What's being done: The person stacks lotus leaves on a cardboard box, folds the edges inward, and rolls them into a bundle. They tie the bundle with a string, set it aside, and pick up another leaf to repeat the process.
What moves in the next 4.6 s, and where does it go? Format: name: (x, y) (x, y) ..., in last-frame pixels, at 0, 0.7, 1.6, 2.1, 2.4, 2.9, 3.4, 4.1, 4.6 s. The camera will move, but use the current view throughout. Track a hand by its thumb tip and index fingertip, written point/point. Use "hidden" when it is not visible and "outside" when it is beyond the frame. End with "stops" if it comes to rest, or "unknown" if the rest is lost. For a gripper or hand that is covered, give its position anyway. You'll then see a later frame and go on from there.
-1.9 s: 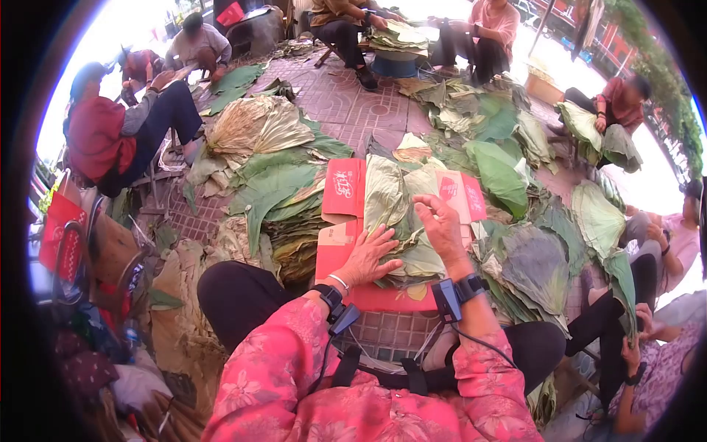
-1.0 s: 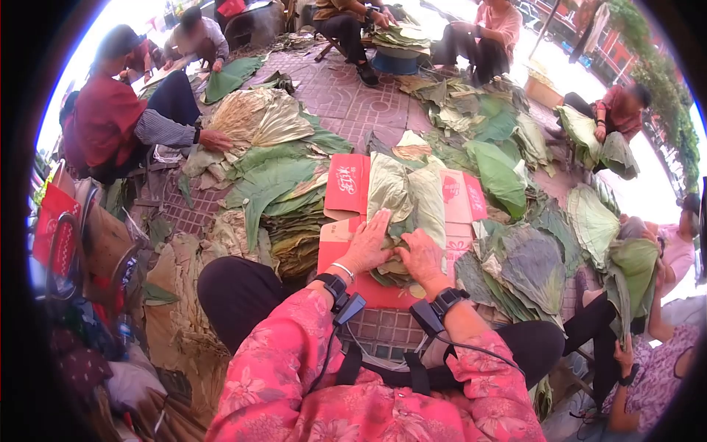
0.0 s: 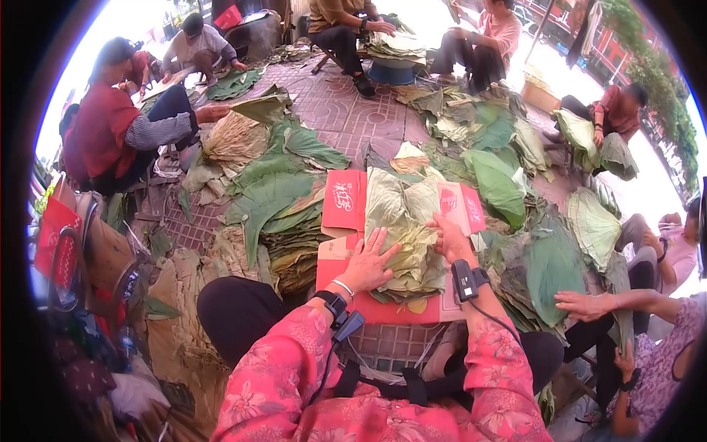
left hand: (389, 272)/(400, 244) (389, 271)/(399, 244) (406, 259)/(417, 239) (417, 263)/(415, 241) (420, 274)/(415, 240) (410, 288)/(416, 241) (388, 289)/(390, 251) (374, 268)/(387, 250) (384, 271)/(382, 247)
right hand: (430, 221)/(429, 224) (423, 190)/(426, 193) (430, 220)/(431, 218) (434, 273)/(438, 264) (442, 294)/(448, 286) (424, 252)/(435, 223) (407, 242)/(415, 225) (402, 239)/(406, 226) (388, 257)/(402, 231)

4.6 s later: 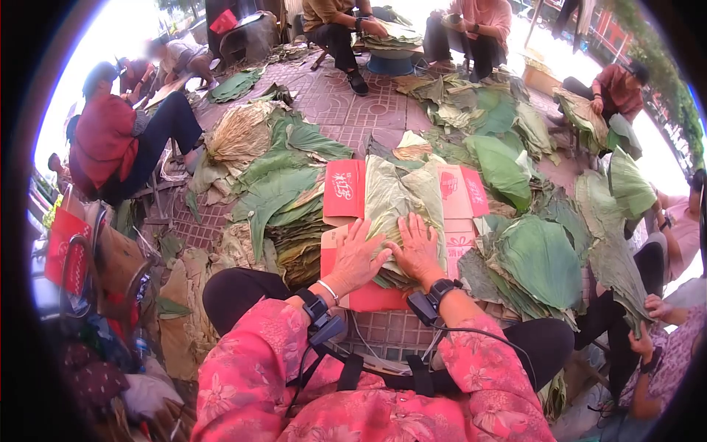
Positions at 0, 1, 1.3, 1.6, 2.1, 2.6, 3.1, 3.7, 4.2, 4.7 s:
pale folded lotus leaf bundle: (404, 219) (402, 217) (401, 220) (405, 219) (423, 218) (422, 217) (420, 212) (417, 219) (418, 218) (416, 225)
left hand: (385, 256)/(383, 233) (396, 249)/(393, 223) (382, 241)/(368, 217) (397, 240)/(383, 226) (448, 256)/(427, 226) (451, 266)/(431, 226) (443, 268)/(436, 234) (410, 248)/(403, 228) (414, 257)/(406, 228) (415, 260)/(412, 237)
right hand: (390, 243)/(403, 216) (396, 219)/(408, 203) (407, 221)/(406, 213) (429, 216)/(413, 210) (433, 219)/(418, 219) (436, 213)/(435, 209) (423, 228)/(423, 218) (415, 232)/(419, 220) (395, 206)/(405, 185) (408, 190)/(420, 172)

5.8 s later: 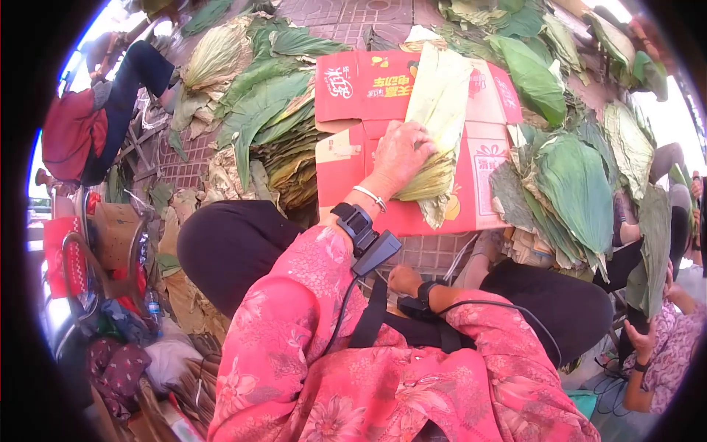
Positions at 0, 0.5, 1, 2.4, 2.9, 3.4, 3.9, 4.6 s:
pale folded lotus leaf bundle: (435, 133) (436, 126) (364, 64) (424, 129) (420, 129) (423, 130) stops
white string: hidden hidden hidden hidden (427, 131) (434, 122) (439, 138) (445, 138)
left hand: (430, 151)/(426, 144) (431, 146)/(404, 111) (366, 82)/(367, 62) (423, 156)/(408, 120) (420, 125)/(424, 113) (443, 141)/(435, 129) (444, 138)/(440, 140) (440, 142)/(441, 135)
right hand: (391, 283)/(390, 283) (390, 280)/(393, 281) (383, 279)/(381, 283) (432, 129)/(429, 126) (415, 129)/(411, 127) (431, 116)/(430, 106) (438, 127)/(422, 120) (459, 135)/(459, 131)

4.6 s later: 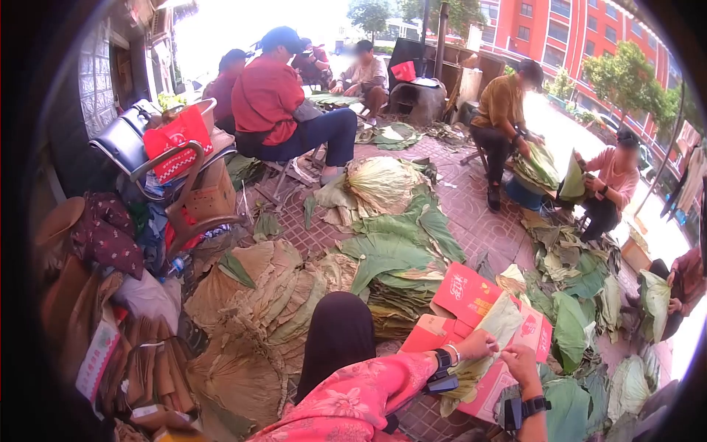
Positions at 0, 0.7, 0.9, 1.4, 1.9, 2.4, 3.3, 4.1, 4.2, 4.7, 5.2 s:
pale folded lotus leaf bundle: (486, 345) (489, 342) (487, 347) (484, 351) (482, 355) (482, 355) (485, 361) stops
white string: (496, 352) (492, 354) (489, 358) (492, 349) (483, 354) (493, 362) stops
left hand: (491, 354)/(494, 350) (496, 349)/(497, 349) (495, 350)/(496, 348) (491, 351)/(493, 349) (482, 357)/(477, 356) (493, 365)/(493, 362) (494, 366)/(496, 365) (493, 362)/(495, 363) stops
right hand: (505, 354)/(506, 352) (501, 347)/(500, 341) (494, 354)/(493, 347) (509, 347)/(509, 350) (496, 361)/(500, 366) (499, 369)/(504, 372) (492, 375)/(493, 375) (493, 367)/(494, 362) (493, 367)/(494, 360) (498, 367)/(499, 366) (501, 370)/(503, 370)

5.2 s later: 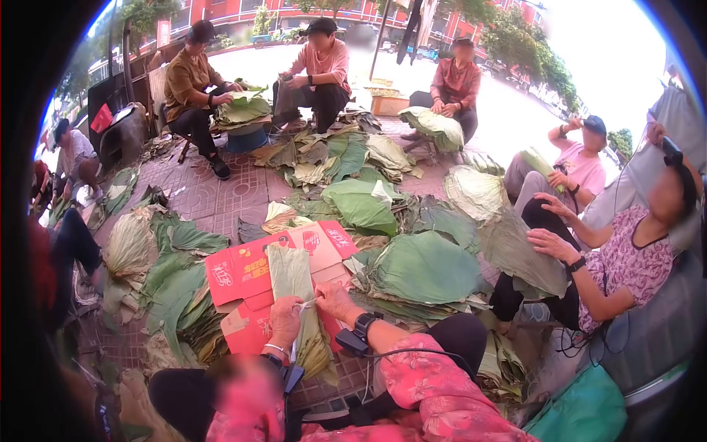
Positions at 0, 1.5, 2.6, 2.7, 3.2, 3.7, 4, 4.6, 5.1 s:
pale folded lotus leaf bundle: (297, 307) (291, 304) (357, 298) (438, 302) (507, 370) hidden hidden hidden (513, 354)
white string: (305, 305) (288, 303) (361, 297) (432, 292) (519, 359) hidden hidden hidden hidden
large green lotus leaf: (426, 269) (426, 269) (426, 269) (426, 269) (426, 269) (426, 267) (421, 261) (311, 178) (292, 280)
left hand: (300, 309)/(301, 302) (311, 343)/(297, 310) (312, 323)/(325, 304) (316, 322)/(331, 305) (314, 327)/(322, 317) (315, 332)/(320, 324) (308, 330)/(313, 323) (258, 282)/(282, 281) (245, 305)/(240, 299)
right hand: (319, 298)/(321, 296) (281, 286)/(287, 264) (359, 306)/(357, 294) (431, 301)/(429, 289) (511, 367)/(518, 355) (473, 313)/(473, 295) (464, 286)/(463, 283) (331, 242)/(332, 236) (308, 338)/(304, 331)

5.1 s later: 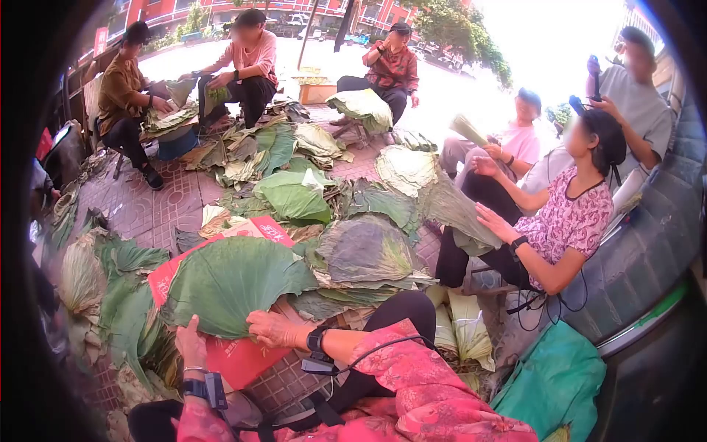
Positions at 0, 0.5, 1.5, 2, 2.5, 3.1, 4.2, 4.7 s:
large green lotus leaf: (236, 283) (228, 289) stops
purplish-grey lotus leaf: (365, 250) (365, 250) (364, 248) (319, 180) (222, 286) (223, 297) hidden (226, 292)
grey-green lotus leaf with pale fold: hidden hidden hidden (356, 257) (356, 257) (356, 257) (365, 251) (376, 248)
left hand: (194, 317)/(189, 311) (173, 325)/(171, 327) (217, 322)/(200, 302) (220, 316)/(215, 307) (205, 315)/(206, 313) (207, 314)/(182, 301) unknown
right hand: (261, 340)/(255, 333) (268, 329)/(265, 320) (408, 272)/(401, 264) (341, 167)/(336, 166) (249, 331)/(240, 321) (253, 318)/(248, 294) (412, 258)/(412, 258) (409, 249)/(415, 247)

